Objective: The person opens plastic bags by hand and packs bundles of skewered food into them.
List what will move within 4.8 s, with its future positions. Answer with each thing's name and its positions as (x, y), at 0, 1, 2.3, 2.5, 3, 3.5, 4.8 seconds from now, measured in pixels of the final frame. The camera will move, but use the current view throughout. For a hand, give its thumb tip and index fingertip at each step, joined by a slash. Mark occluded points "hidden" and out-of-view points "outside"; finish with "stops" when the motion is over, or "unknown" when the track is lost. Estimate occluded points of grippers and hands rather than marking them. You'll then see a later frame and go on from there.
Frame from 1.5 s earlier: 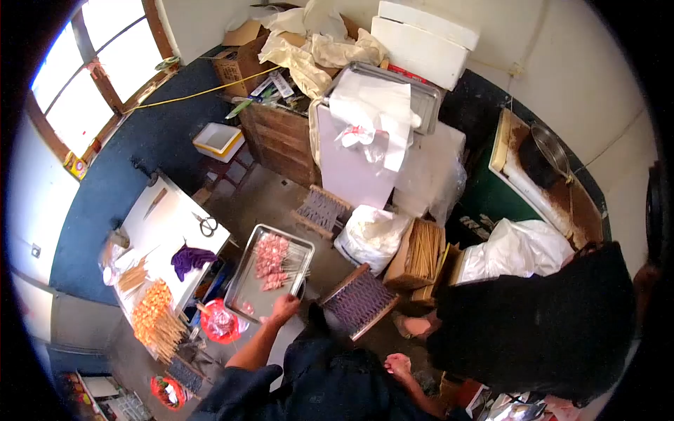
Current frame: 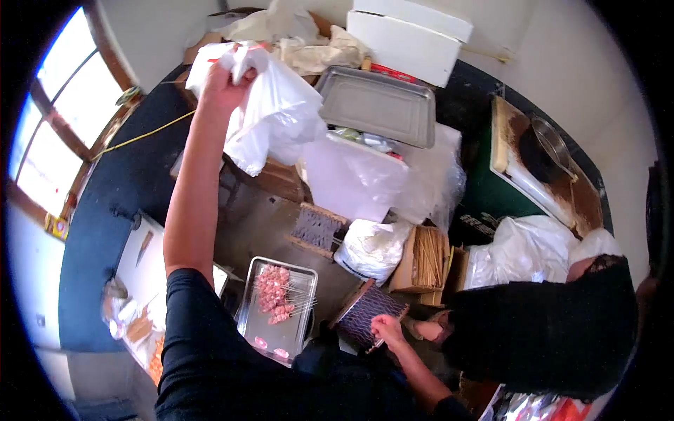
bundle of clear plastic bags with red tie: (253, 100) (345, 218) (357, 231) (372, 285) (374, 270) (306, 202) (297, 231)
stack of white plastic bags: (276, 121) (394, 242) (450, 292) (446, 283) (408, 290) (342, 257) (379, 281)
left hand: (234, 46)/(242, 47) (326, 148)/(326, 158) (348, 199)/(349, 196) (386, 259)/(390, 272) (375, 260)/(371, 255) (292, 219)/(301, 211) (282, 179)/(299, 194)
right hand: (372, 322)/(371, 322) (404, 254)/(408, 242) (481, 268)/(479, 271) (439, 283)/(440, 282) (382, 335)/(383, 330) (379, 319)/(380, 314) (414, 303)/(413, 298)

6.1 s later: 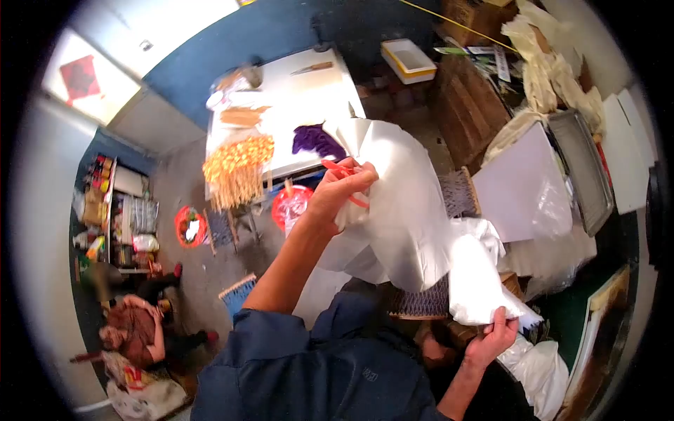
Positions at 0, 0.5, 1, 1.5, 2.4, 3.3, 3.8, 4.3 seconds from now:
bundle of clear plastic bags with red tie: (384, 200) (271, 280) (212, 283) (186, 242) (276, 48) (284, 60) stops
stack of white plastic bags: (476, 279) (401, 343) (282, 337) (234, 272) (227, 189) (241, 175) (214, 160) (224, 183)
left hand: (372, 172)/(371, 166) (211, 317)/(209, 315) (159, 296)/(157, 297) (118, 227)/(121, 220) (233, 58)/(237, 57) (227, 141)/(238, 137) (221, 184)/(229, 172) (220, 183)/(236, 185)
right hand: (504, 308)/(506, 304) (438, 362)/(441, 359) (305, 345)/(308, 343) (258, 281)/(260, 274) (235, 195)/(237, 196) (259, 225)/(263, 219) (237, 201)/(248, 194) (233, 209)/(236, 205)

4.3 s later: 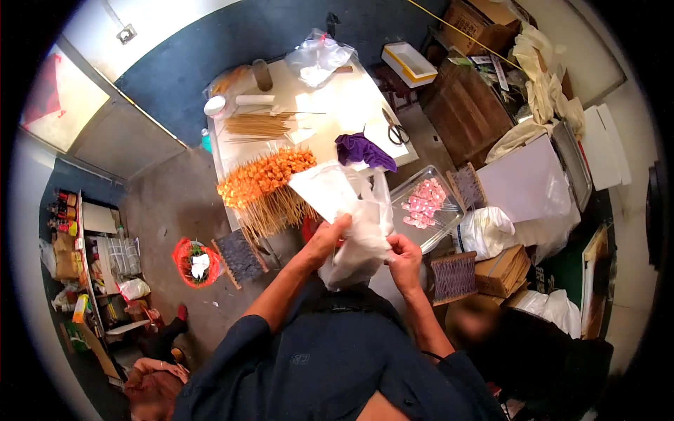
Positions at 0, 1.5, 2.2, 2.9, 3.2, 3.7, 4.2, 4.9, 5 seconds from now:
stack of white plastic bags: (348, 216) (348, 253) (338, 269) (337, 261) (347, 261) (351, 264) (343, 262) stops
small crumpled bunch of white plastic bags: hidden hidden (286, 191) (285, 229) (293, 276) (283, 285) (292, 274) (280, 248) (274, 241)
left hand: (346, 216)/(355, 215) (333, 251)/(328, 255) (272, 195)/(272, 177) (283, 199)/(277, 215) (314, 257)/(313, 247) (321, 260)/(304, 271) (311, 252)/(313, 251) (272, 210)/(281, 213) (260, 203)/(269, 205)
right hand: (380, 245)/(381, 241) (327, 275)/(330, 274) (347, 277)/(346, 274) (348, 271)/(344, 268) (332, 279)/(334, 278) (327, 284)/(329, 281) (327, 286)/(329, 284) (333, 281)/(334, 279) (337, 282)/(335, 279)

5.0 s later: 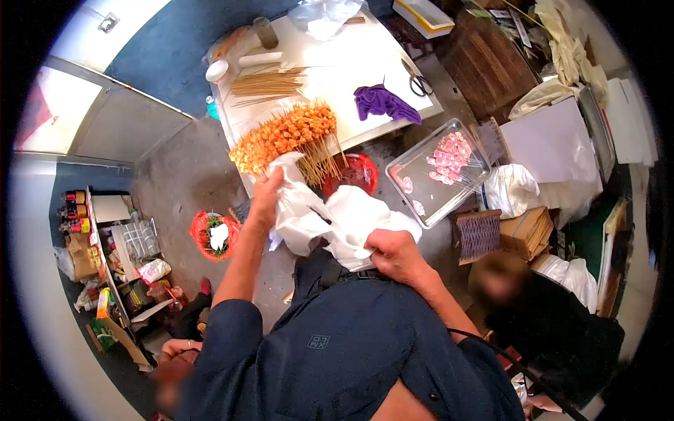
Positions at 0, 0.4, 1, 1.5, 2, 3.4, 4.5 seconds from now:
stack of white plastic bags: (366, 223) (398, 204) (338, 18) (304, 40) stops
small crumpled bunch of white plastic bags: (298, 208) (263, 204) (234, 238) (248, 247) (313, 290) (197, 325) (163, 193)
single translucent plastic bag: hidden hidden hidden (243, 200) (286, 229) (198, 275) (220, 179)
left hand: (280, 167)/(290, 169) (233, 184)/(242, 184) (221, 218)/(224, 214) (241, 211)/(252, 207) (300, 241)/(309, 239) (188, 299)/(196, 300) (164, 174)/(168, 178)
right hand: (375, 252)/(372, 249) (415, 171)/(415, 170) (325, 43)/(327, 40) (268, 207)/(263, 190) (320, 251)/(323, 244) (206, 296)/(211, 294) (214, 200)/(220, 205)

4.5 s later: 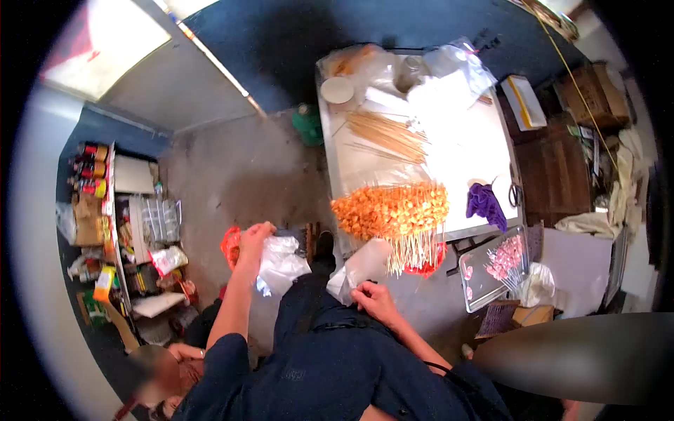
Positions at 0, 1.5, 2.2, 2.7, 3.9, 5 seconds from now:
small crumpled bunch of white plastic bags: (279, 263) (386, 98) stops
single translucent plastic bag: (360, 268) (389, 247) (367, 236) (353, 208) (363, 202) (351, 229)
left hand: (269, 224)/(273, 230) (369, 261)/(369, 256) (353, 239)/(357, 234) (346, 196)/(342, 203) (358, 141)/(353, 143) (359, 210)/(363, 203)
right hand: (353, 293)/(355, 297) (363, 259)/(362, 262) (352, 248)/(359, 238) (341, 214)/(351, 209) (376, 270)/(376, 275) (399, 255)/(397, 251)

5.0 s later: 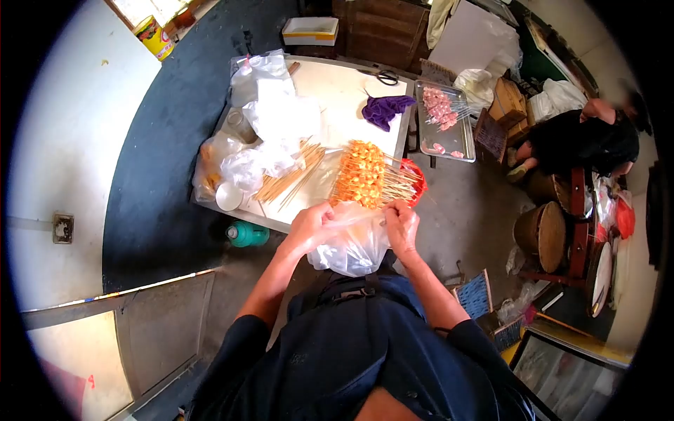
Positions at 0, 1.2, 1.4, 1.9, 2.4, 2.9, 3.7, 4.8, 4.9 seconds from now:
single translucent plastic bag: (351, 242) (329, 183) (305, 111) (296, 283) (320, 298) (377, 254) (386, 252) (381, 248) (381, 248)
bunch of orange food skewers: (360, 184) (360, 184) (360, 184) (360, 184) (360, 184) (360, 184) (351, 210) (351, 205) (351, 205)
left hand: (337, 229)/(333, 222) (267, 139)/(266, 158) (255, 184)/(260, 178) (262, 293)/(265, 296) (358, 290)/(356, 287) (390, 222)/(387, 220) (384, 215)/(386, 216) (394, 206)/(390, 205) (394, 208)/(390, 207)
right hand: (390, 210)/(386, 210) (401, 164)/(392, 155) (399, 137)/(390, 111) (350, 267)/(350, 258) (386, 215)/(393, 184) (390, 213)/(390, 193) (390, 216)/(392, 206) (391, 202)/(388, 200) (391, 195)/(389, 193)

